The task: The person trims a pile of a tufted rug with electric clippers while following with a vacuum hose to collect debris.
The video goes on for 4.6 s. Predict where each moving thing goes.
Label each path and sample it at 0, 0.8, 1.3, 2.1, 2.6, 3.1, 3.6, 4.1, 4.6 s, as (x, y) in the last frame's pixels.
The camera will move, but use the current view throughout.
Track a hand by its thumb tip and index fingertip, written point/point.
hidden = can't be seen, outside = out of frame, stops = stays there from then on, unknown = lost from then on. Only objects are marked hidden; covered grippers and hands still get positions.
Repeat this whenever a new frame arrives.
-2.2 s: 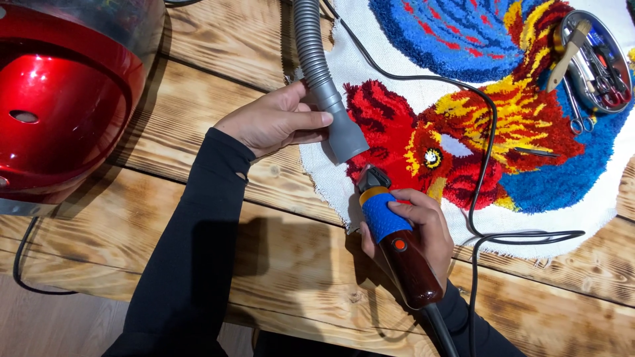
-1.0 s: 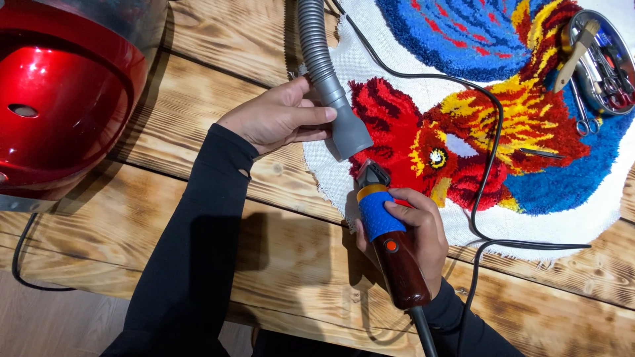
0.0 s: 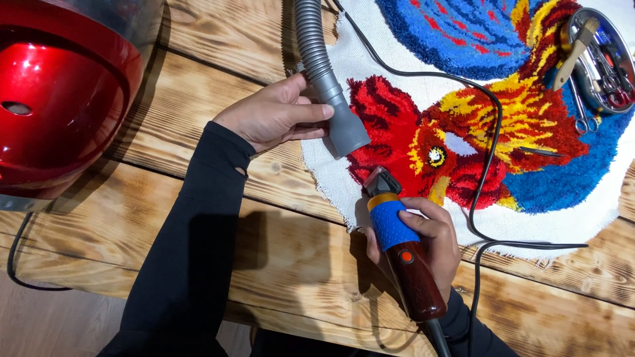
electric clippers with blue grip: (401, 244) (382, 229) (509, 187) (487, 210) (477, 233) (468, 221) (508, 210) (451, 260) (419, 272)
grey vacuum hose with nozzle: (319, 72) (319, 72) (327, 84) (218, 68) (281, 102) (281, 107) (290, 111) (280, 108) (277, 111)
left hand: (330, 111)/(334, 86) (329, 109)/(331, 86) (343, 149)/(346, 120) (246, 114)/(242, 74) (326, 167)/(321, 146) (322, 171)/(319, 148) (331, 183)/(327, 153) (326, 172)/(320, 152) (326, 173)/(318, 146)
right hand: (368, 233)/(408, 216) (352, 217)/(391, 200) (484, 182)/(509, 162) (452, 214)/(482, 181) (435, 234)/(472, 200) (431, 229)/(451, 193) (463, 219)/(493, 182) (410, 258)/(452, 227) (386, 271)/(428, 241)

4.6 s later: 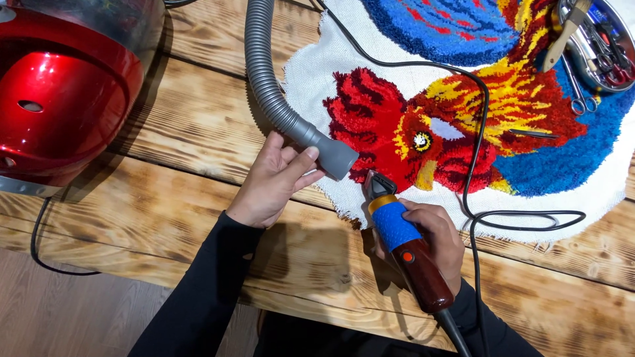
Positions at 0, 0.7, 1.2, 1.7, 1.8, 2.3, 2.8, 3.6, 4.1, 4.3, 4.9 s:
electric clippers with blue grip: (404, 244) (399, 241) (401, 245) (396, 241) (395, 241) (401, 243) (396, 240) (477, 197) (455, 214) (445, 215) (426, 217)
grey vacuum hose with nozzle: (266, 94) (266, 94) (265, 95) (264, 95) (263, 95) (262, 94) (265, 96) (276, 101) (285, 100) (265, 96) (263, 98)
left hand: (313, 151)/(307, 128) (312, 152)/(308, 130) (311, 152)/(306, 128) (311, 150)/(303, 124) (311, 151)/(303, 125) (309, 149)/(301, 123) (312, 150)/(305, 125) (323, 162)/(316, 134) (338, 160)/(335, 138) (319, 155)/(313, 128) (319, 155)/(310, 127)
right hand: (373, 246)/(410, 213) (374, 243)/(401, 211) (379, 247)/(406, 217) (376, 244)/(398, 213) (377, 241)/(399, 211) (378, 245)/(406, 216) (371, 245)/(398, 211) (439, 191)/(482, 177) (419, 210)/(455, 183) (407, 216)/(440, 184) (389, 222)/(422, 187)

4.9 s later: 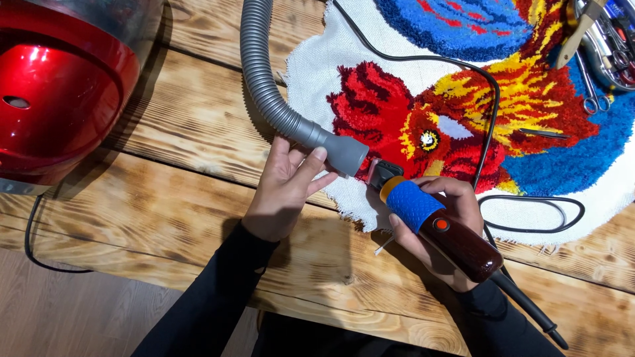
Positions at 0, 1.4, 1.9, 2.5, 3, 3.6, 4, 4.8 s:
electric clippers with blue grip: (432, 219) (415, 222) (478, 205) (503, 201) (524, 192) (543, 185) (547, 178) (515, 133)
grey vacuum hose with nozzle: (263, 93) (261, 94) (261, 91) (264, 91) (242, 79) (274, 78) (292, 70) (281, 18)
left hand: (322, 153)/(313, 124) (320, 151)/(312, 126) (321, 149)/(312, 123) (324, 151)/(318, 126) (306, 138)/(291, 101) (330, 146)/(322, 112) (342, 137)/(334, 102) (310, 79)/(305, 40)
right hand: (394, 223)/(428, 187) (379, 222)/(415, 190) (434, 206)/(475, 177) (461, 203)/(498, 174) (490, 194)/(512, 170) (514, 183)/(528, 164) (519, 173)/(529, 153) (469, 133)/(481, 115)

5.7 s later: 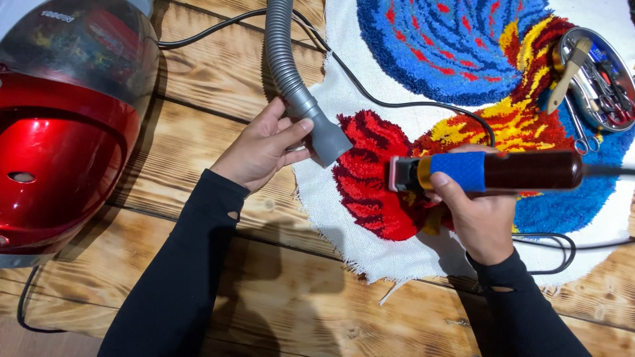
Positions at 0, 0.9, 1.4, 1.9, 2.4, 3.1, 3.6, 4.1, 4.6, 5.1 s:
electric clippers with blue grip: (484, 173) (495, 188) (474, 188) (464, 181) (470, 181) (454, 175) (476, 176) (488, 198) (493, 194) (509, 189)
grey vacuum hose with nozzle: (286, 75) (294, 78) (294, 79) (292, 78) (292, 78) (293, 78) (292, 71) (280, 44) outside outside
left hand: (306, 122)/(307, 96) (320, 130)/(322, 106) (318, 128)/(321, 100) (320, 128)/(320, 102) (319, 129)/(319, 101) (319, 128)/(320, 99) (318, 128)/(319, 101) (321, 138)/(324, 111) stops
right hand: (436, 178)/(453, 157) (461, 182)/(466, 180) (433, 183)/(438, 180) (424, 176)/(430, 175) (428, 177)/(435, 174) (411, 175)/(420, 175) (450, 172)/(452, 169) (463, 201)/(460, 189) (467, 197)/(463, 181) (485, 191)/(478, 179)

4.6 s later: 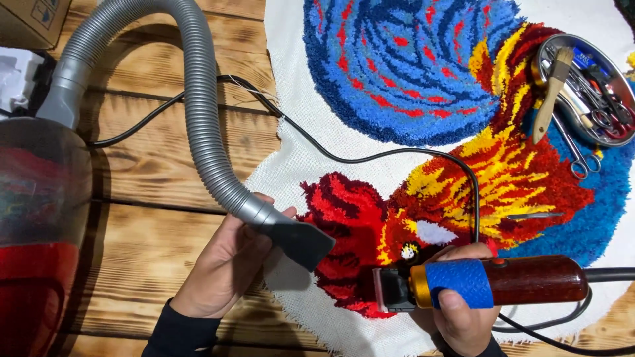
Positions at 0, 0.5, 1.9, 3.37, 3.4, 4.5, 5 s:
electric clippers with blue grip: (482, 283) (501, 276) (463, 240) (450, 267) (450, 264) (433, 253) (426, 246)
grey vacuum hose with nozzle: (200, 94) (202, 79) (182, 80) (216, 84) (216, 85) (224, 104) (224, 105)
left hand: (266, 240)/(271, 199) (268, 241)/(273, 201) (267, 223)/(273, 197) (274, 218)/(282, 191) stops
right hand: (450, 293)/(447, 258) (471, 286)/(464, 257) (433, 242)/(423, 248) (394, 271)/(408, 267) (394, 271)/(408, 266) (377, 268)/(393, 253) (371, 264)/(389, 259)

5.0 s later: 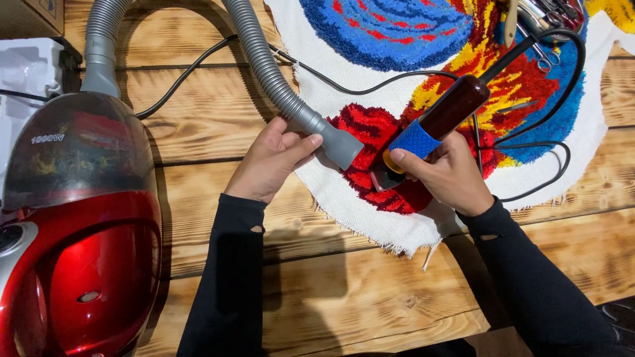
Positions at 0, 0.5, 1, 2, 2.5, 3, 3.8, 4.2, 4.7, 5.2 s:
electric clippers with blue grip: (432, 130) (450, 132) (434, 139) (453, 135) (432, 142) (428, 149) (424, 148) (414, 150) (411, 152) (432, 148)
grey vacuum hose with nozzle: (258, 55) (254, 56) (254, 57) (257, 61) (255, 62) (257, 61) (255, 62) (255, 62) (250, 62) (270, 72)
left hand: (315, 140)/(312, 120) (313, 135)/(308, 115) (311, 133)/(308, 115) (313, 135)/(310, 117) (313, 133)/(310, 116) (313, 133)/(309, 115) (312, 132)/(307, 114) (311, 130)/(305, 111) (308, 126)/(301, 106) (318, 139)/(314, 121)
right hand: (395, 155)/(405, 150) (413, 148)/(423, 146) (395, 158)/(403, 156) (414, 149)/(425, 145) (392, 156)/(401, 155) (387, 154)/(394, 160) (382, 155)/(389, 162) (374, 157)/(381, 166) (372, 160)/(381, 168) (391, 157)/(403, 160)

